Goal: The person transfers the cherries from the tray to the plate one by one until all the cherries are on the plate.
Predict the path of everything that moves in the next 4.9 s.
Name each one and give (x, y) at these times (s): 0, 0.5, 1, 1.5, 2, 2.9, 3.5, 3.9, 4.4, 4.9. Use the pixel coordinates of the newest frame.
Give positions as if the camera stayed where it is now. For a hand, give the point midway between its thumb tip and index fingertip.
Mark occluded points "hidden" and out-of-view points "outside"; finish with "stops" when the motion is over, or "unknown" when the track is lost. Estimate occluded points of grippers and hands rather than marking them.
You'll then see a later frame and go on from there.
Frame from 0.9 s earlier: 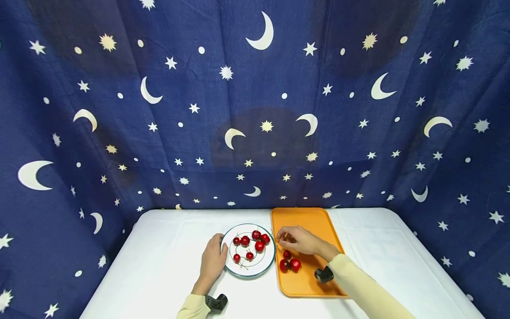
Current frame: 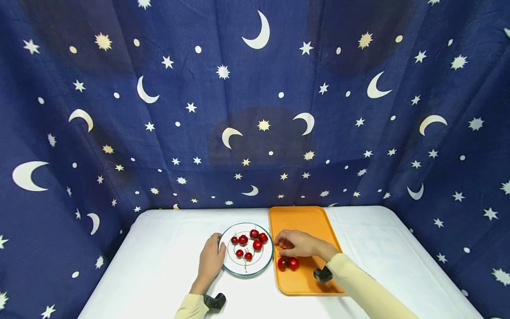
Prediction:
small red cherry: (285, 248) (286, 245) (286, 239) (278, 238) (270, 236) (263, 239) stops
right hand: (287, 250) (288, 249) (288, 243) (283, 236) (279, 236) (279, 238) (284, 250) (287, 260) stops

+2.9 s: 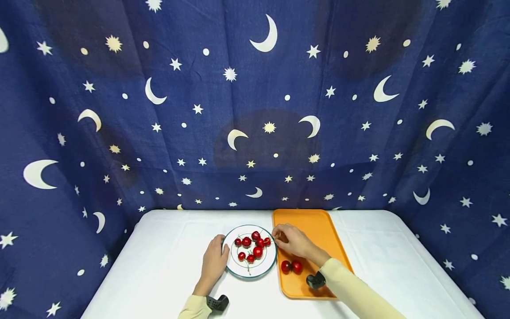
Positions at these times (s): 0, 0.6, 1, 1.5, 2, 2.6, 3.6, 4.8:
large dark red cherry: (286, 267) (286, 267) (285, 266) (286, 262) (285, 260) (283, 255) (268, 251) (266, 253)
right hand: (283, 240) (288, 252) (291, 263) (293, 263) (292, 263) (290, 258) (277, 253) (300, 262)

